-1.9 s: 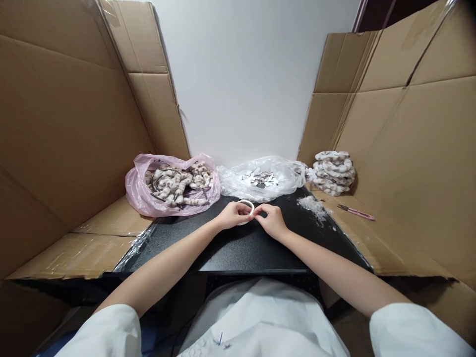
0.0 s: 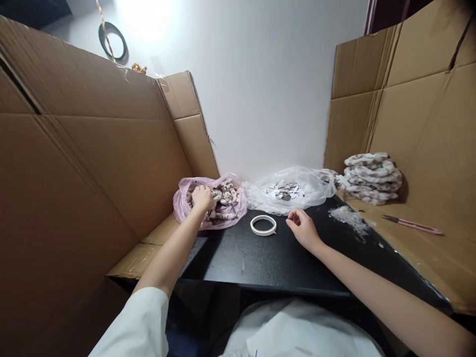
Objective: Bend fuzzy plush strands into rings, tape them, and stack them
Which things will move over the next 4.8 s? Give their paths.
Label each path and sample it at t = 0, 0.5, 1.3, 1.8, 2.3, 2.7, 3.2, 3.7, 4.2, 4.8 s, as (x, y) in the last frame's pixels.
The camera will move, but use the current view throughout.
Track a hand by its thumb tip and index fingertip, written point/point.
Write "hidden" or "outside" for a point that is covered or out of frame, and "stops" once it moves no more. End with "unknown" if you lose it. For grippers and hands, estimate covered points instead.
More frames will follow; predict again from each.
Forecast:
fuzzy white and brown plush strand: hidden hidden hidden (205, 167) (226, 149) (264, 178) (279, 245) (295, 240) (277, 236) (270, 241)
right hand: (289, 220)/(290, 221) (288, 221)/(289, 223) (288, 223)/(288, 225) (288, 223)/(288, 225) (275, 214)/(276, 207) (274, 206)/(273, 217) (308, 248)/(320, 263) (330, 238)/(348, 253) (340, 239)/(359, 251) (335, 247)/(354, 258)

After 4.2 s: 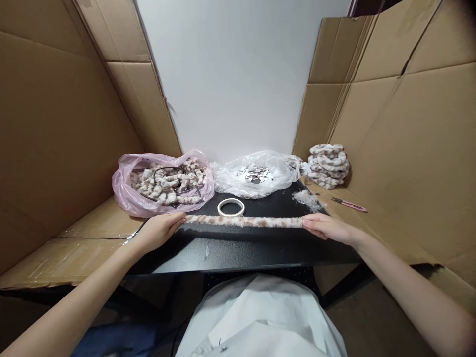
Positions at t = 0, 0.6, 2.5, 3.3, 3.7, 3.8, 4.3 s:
fuzzy white and brown plush strand: (244, 221) (237, 226) (234, 204) (247, 166) (239, 206) (247, 211) (202, 222)
left hand: (184, 220)/(180, 227) (178, 225)/(174, 231) (179, 209)/(169, 217) (195, 150)/(186, 162) (222, 172)/(229, 178) (244, 185)/(245, 192) (225, 193)/(222, 204)
right hand: (301, 221)/(314, 230) (296, 227)/(309, 235) (290, 199)/(290, 206) (296, 160)/(302, 170) (264, 169)/(261, 177) (249, 172)/(244, 178) (270, 225)/(270, 207)

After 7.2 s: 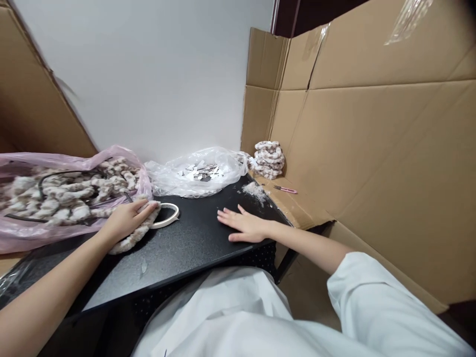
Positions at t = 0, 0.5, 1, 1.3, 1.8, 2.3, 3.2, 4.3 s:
fuzzy white and brown plush strand: (129, 240) (130, 240) (130, 239) (130, 241) (129, 241) (138, 236) (130, 245) (190, 237)
left hand: (157, 206)/(150, 214) (158, 206)/(149, 216) (160, 207)/(153, 215) (158, 207)/(150, 216) (160, 208)/(152, 217) (161, 209)/(152, 217) (161, 209)/(151, 219) (183, 194)/(182, 184)
right hand: (228, 234)/(217, 213) (242, 165)/(239, 146) (219, 225)/(211, 207) (240, 239)/(225, 223) (239, 222)/(234, 205) (121, 340)/(61, 323) (221, 220)/(214, 206) (206, 183)/(203, 189)

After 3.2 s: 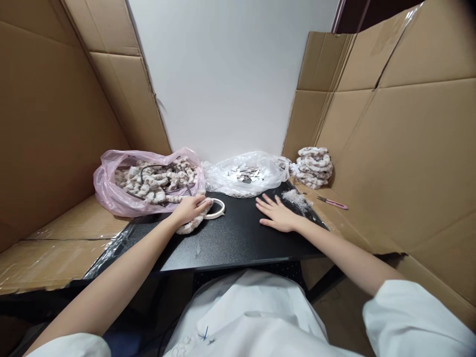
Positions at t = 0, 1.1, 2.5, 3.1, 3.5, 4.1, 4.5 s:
fuzzy white and brown plush strand: (188, 227) (233, 231) (236, 237) (238, 238) stops
small flat silvery clip: hidden hidden hidden (240, 176) (240, 188) stops
left hand: (212, 202)/(203, 209) (232, 191)/(230, 183) (232, 192)/(230, 199) (233, 193)/(232, 200) (235, 197)/(235, 203) stops
right hand: (259, 221)/(254, 207) (251, 184)/(246, 189) (241, 184)/(241, 185) (245, 172)/(247, 173) (243, 184)/(246, 187) (246, 186)/(248, 189) (247, 184)/(251, 187)

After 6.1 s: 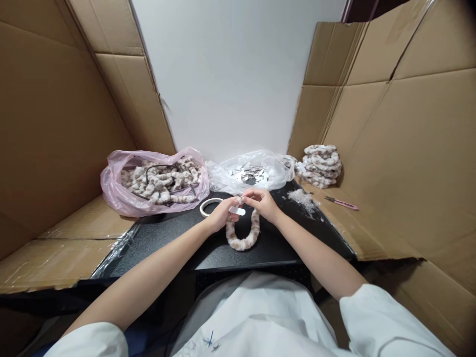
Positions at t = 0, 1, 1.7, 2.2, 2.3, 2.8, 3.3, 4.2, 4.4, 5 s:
fuzzy white and brown plush strand: (242, 244) (244, 245) (244, 246) (256, 214) (259, 201) (258, 225) (253, 232) (253, 231) (249, 234) (247, 239)
small flat silvery clip: (237, 211) (240, 209) (238, 206) (233, 200) (231, 199) (238, 207) (242, 211) hidden hidden hidden
right hand: (242, 199)/(242, 201) (263, 204)/(263, 204) (254, 195)/(255, 192) (290, 168)/(286, 173) (306, 167)/(302, 172) (261, 191)/(259, 194) (241, 202)/(239, 200) (246, 198)/(247, 198) (245, 201)/(246, 199) (240, 207)/(237, 207)

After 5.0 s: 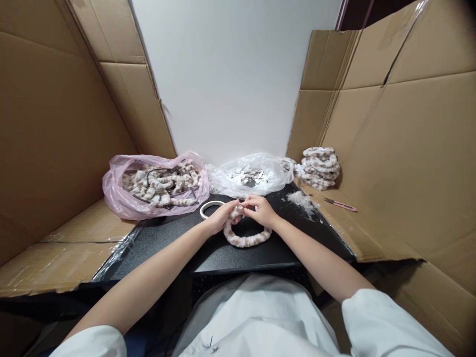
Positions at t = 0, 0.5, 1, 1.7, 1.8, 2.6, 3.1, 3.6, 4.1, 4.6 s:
white tape roll: (210, 208) (210, 208) (210, 208) (210, 208) (210, 208) (214, 211) (225, 205) (229, 206) (223, 203) (216, 201)
fuzzy white and brown plush strand: (247, 241) (248, 242) (246, 238) (246, 242) (246, 243) (237, 267) (240, 238) stops
left hand: (242, 202)/(243, 210) (244, 205)/(243, 207) (244, 203)/(239, 204) (244, 205)/(237, 205) (244, 207)/(238, 207) (220, 247)/(221, 255) (229, 214)/(222, 219) (232, 214)/(227, 218) (230, 207)/(228, 212) (226, 202)/(222, 208)
right hand: (240, 209)/(237, 210) (242, 209)/(238, 209) (242, 210)/(240, 208) (240, 211)/(240, 207) (241, 211)/(241, 207) (224, 222)/(229, 217) (236, 205)/(237, 207) (279, 201)/(281, 203) (279, 184)/(282, 178) (230, 208)/(231, 202)

